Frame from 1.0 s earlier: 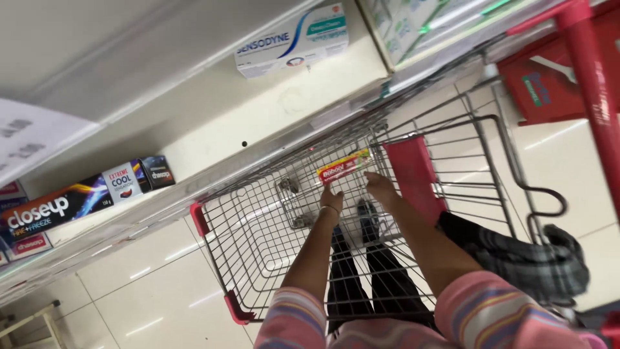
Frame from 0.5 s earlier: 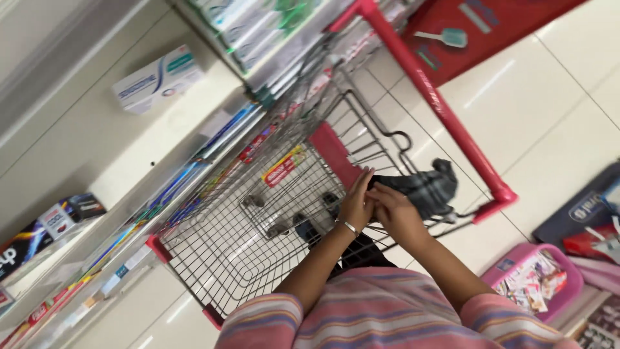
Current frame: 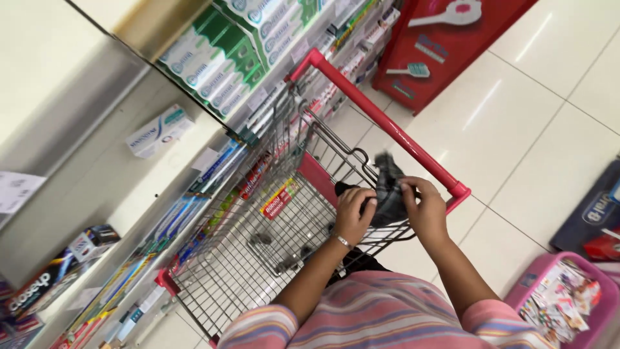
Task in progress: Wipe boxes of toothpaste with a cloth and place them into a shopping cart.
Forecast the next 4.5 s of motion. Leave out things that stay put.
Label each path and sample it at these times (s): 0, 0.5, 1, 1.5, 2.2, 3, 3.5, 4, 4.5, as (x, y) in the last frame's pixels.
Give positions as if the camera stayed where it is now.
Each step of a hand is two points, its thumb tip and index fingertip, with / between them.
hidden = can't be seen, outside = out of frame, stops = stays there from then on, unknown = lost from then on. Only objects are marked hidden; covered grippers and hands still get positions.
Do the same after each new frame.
dark grey plaid cloth: (387, 197) (347, 147) (235, 57) (256, 75) (218, 57) (193, 27) (223, 35) (206, 89) (331, 191)
left hand: (375, 199)/(374, 193) (316, 150)/(305, 138) (119, 33)/(103, 27) (97, 66)/(45, 34) (100, 41)/outside (94, 47)/(2, 28) (106, 28)/(49, 16) (144, 97)/(89, 65) (272, 208)/(269, 204)
right hand: (402, 186)/(402, 180) (381, 136)/(372, 129) outside (139, 35)/(108, 23) (127, 91)/(85, 79) outside outside (143, 63)/(103, 43) (304, 192)/(311, 185)

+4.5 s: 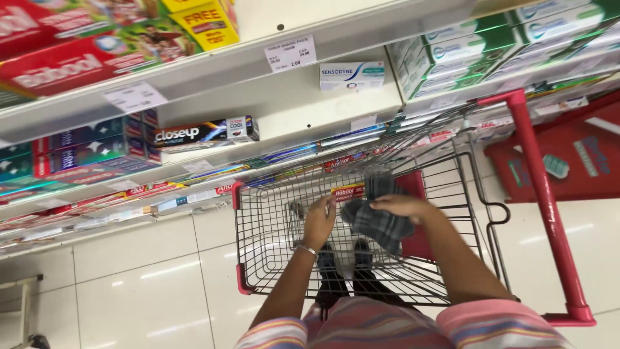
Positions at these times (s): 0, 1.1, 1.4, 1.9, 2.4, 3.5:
dark grey plaid cloth: (380, 218) (372, 257) (374, 261) (375, 254) (368, 254) (364, 262)
red and yellow Babool toothpaste box: (349, 194) (357, 211) (358, 217) (351, 221) (355, 228) (349, 241)
left hand: (336, 202)/(333, 196) (329, 211)/(331, 218) (333, 222)/(334, 222) (329, 226)/(322, 226) (332, 236)/(331, 235) (344, 247)/(342, 246)
right hand: (370, 206)/(375, 203) (359, 215)/(361, 216) (365, 219)/(383, 210) (372, 213)/(379, 217) (371, 229)/(376, 226) (363, 242)/(358, 227)

